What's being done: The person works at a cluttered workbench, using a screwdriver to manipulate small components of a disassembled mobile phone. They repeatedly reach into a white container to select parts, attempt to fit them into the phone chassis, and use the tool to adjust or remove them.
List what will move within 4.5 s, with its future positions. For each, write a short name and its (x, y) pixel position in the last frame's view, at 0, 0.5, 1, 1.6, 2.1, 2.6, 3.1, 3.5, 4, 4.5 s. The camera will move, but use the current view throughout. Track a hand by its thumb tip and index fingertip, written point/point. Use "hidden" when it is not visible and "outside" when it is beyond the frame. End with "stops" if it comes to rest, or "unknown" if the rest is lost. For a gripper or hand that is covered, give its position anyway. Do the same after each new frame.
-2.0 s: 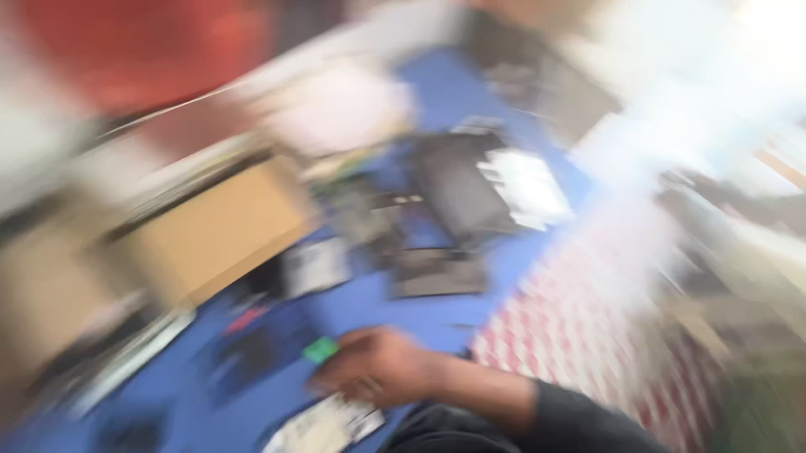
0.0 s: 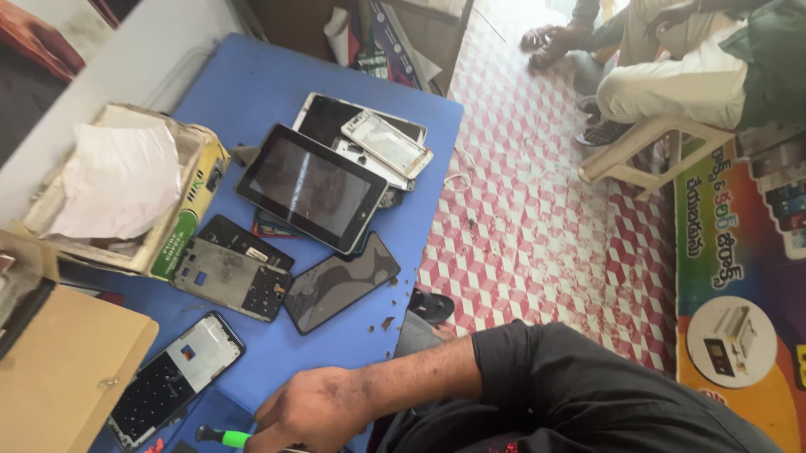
green and black screwdriver: (236, 439) (235, 438) (254, 399) (249, 403) (255, 395) (258, 390) (258, 392) (261, 390) (268, 388) (271, 388)
right hand: outside/(280, 449) outside (280, 425)/(262, 431) (269, 430)/(259, 427) (276, 421)/(268, 416) (278, 418)/(277, 410) (280, 419)/(276, 409) (283, 416)/(281, 407) (286, 414)/(289, 404) (291, 416)/(292, 405)

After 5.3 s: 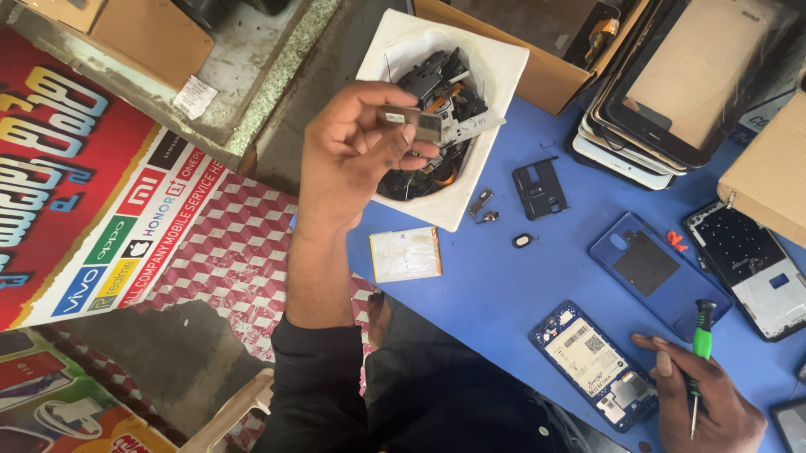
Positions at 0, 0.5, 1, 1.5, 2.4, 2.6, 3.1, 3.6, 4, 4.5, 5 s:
small silver metal shield plate: (416, 125) (397, 105) (404, 92) (411, 98) (404, 103) (403, 104) (399, 104) (377, 75) (403, 59) (429, 83) (410, 84)
left hand: (412, 127)/(411, 93) (390, 107)/(382, 66) (395, 97)/(387, 40) (398, 102)/(401, 87) (396, 104)/(398, 89) (395, 105)/(397, 91) (389, 110)/(391, 85) (370, 92)/(358, 47) (399, 65)/(397, 47) (406, 85)/(407, 73) (395, 83)/(399, 60)

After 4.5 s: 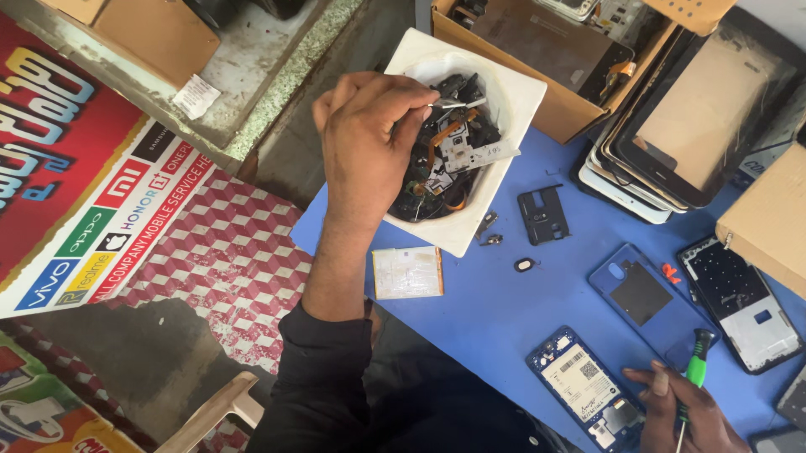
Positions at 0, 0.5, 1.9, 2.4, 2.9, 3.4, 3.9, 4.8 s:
small silver metal shield plate: (451, 104) (430, 104) (446, 121) hidden hidden hidden hidden hidden
bunch of flex cables and metal brackets: (458, 148) (458, 148) (463, 170) (463, 169) (443, 152) (458, 143) (452, 142) (456, 168)
white square-rimmed parts container: (452, 142) (452, 142) (448, 159) stops
left hand: (429, 106)/(432, 94) (417, 102)/(423, 81) (437, 212)/(426, 169) (427, 185)/(425, 145) (418, 169)/(418, 122) (444, 142)/(456, 112) (430, 133)/(447, 110) (414, 191)/(408, 190)
right hand: (664, 375)/(667, 371) (656, 374)/(658, 375) (652, 377)/(652, 375) (650, 374)/(651, 375) (651, 372)/(649, 370) stops

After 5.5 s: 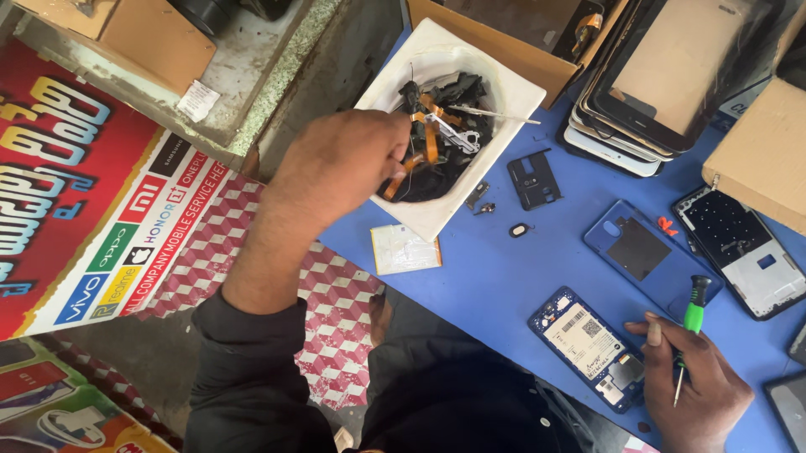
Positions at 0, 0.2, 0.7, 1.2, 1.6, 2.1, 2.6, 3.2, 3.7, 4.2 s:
green and black screwdriver: (694, 318) (693, 318) (692, 318) (727, 361) (721, 373) (745, 434) (730, 437) outside (742, 441) (705, 413)
black and silver motherboard cover: hidden (392, 159) (430, 165) (590, 304) (629, 350) (644, 396) (640, 401) (692, 429) (663, 411) (639, 396)
open blue phone chassis with white label: (589, 349) (589, 349) (589, 349) (589, 349) (589, 349) (589, 349) (589, 349) (589, 349) (586, 361) (589, 366)
left hand: (400, 166)/(387, 152) (391, 150)/(384, 126) (391, 168)/(395, 147) (550, 311)/(552, 300) (580, 361)/(572, 349) (591, 403)/(589, 391) (587, 415)/(593, 396) (581, 401)/(596, 352) (563, 395)/(599, 335) (561, 395)/(602, 354)
right hand: (655, 327)/(655, 324) (654, 327)/(656, 324) (652, 328)/(652, 324) (613, 380)/(677, 347) (600, 388)/(671, 367) (612, 423)/(694, 415) (606, 432)/(695, 414) (647, 445)/(736, 443) (628, 439)/(687, 416) (617, 433)/(663, 397)

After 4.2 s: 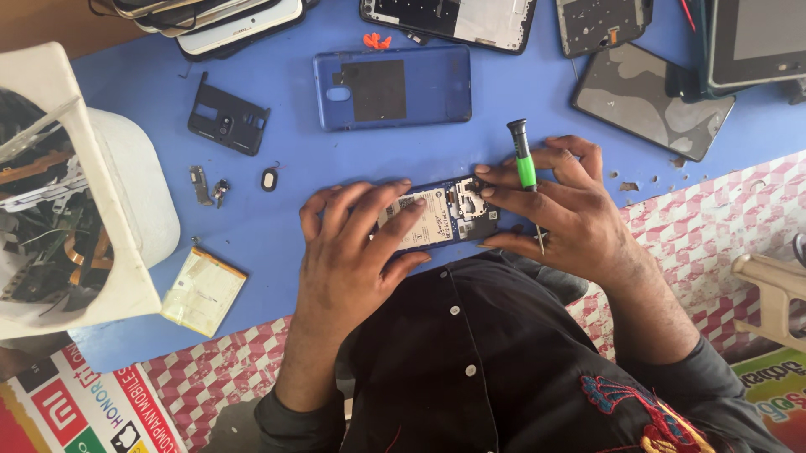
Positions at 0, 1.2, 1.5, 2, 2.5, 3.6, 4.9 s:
green and black screwdriver: (526, 172) (507, 179) (510, 176) (580, 127) (571, 132) (534, 170) (528, 107)
black and silver motherboard cover: (475, 208) (470, 207) (470, 206) (473, 205) (474, 208) (473, 205) (369, 237)
left hand: (429, 262)/(419, 206) (451, 257)/(442, 209) (450, 257)/(450, 208) (453, 256)/(455, 206) (448, 249)/(449, 210) (472, 248)/(456, 172) (395, 277)/(326, 198)
right hand: (485, 250)/(488, 193) (472, 252)/(474, 206) (477, 255)/(480, 203) (578, 173)/(553, 161) (536, 172)/(538, 157) (480, 243)/(493, 194) (491, 159)/(503, 150)

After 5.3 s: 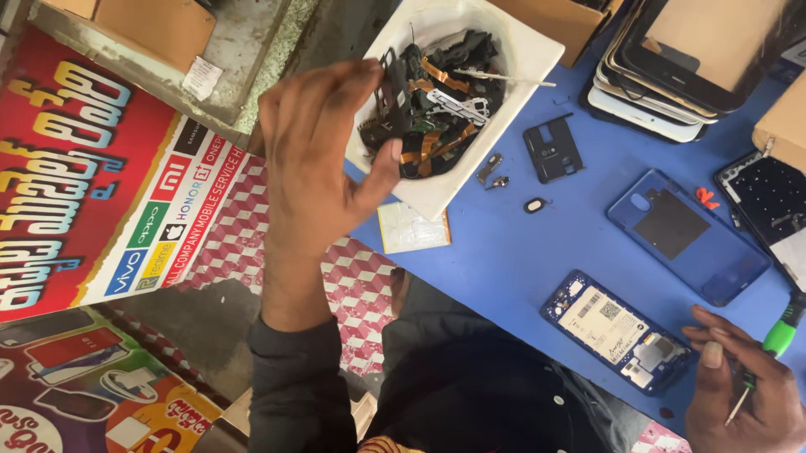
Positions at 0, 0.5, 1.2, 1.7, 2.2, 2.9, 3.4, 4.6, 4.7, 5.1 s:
green and black screwdriver: (778, 341) (771, 337) (764, 347) (757, 333) (767, 330) (695, 357) (693, 340) (696, 313) (695, 313) (710, 319)
narrow black phone speaker module: hidden hidden hidden (359, 120) (385, 129) (579, 331) (592, 332) (612, 320) stops
left hand: (404, 142)/(372, 78) (376, 114)/(358, 90) (374, 144)/(362, 125) (344, 91)/(326, 91) (368, 119)/(338, 126) (559, 310)/(549, 311) (584, 355)/(588, 311) (586, 327)/(589, 297) (586, 327)/(588, 299) (591, 335)/(585, 309)
right hand: (714, 345)/(726, 350) (710, 343)/(700, 306) (677, 301)/(649, 301) (692, 336)/(684, 302) (706, 337)/(702, 334) (569, 374)/(630, 348) (601, 346)/(635, 345) (670, 341)/(664, 336) (665, 341)/(663, 336) (648, 342)/(663, 342)

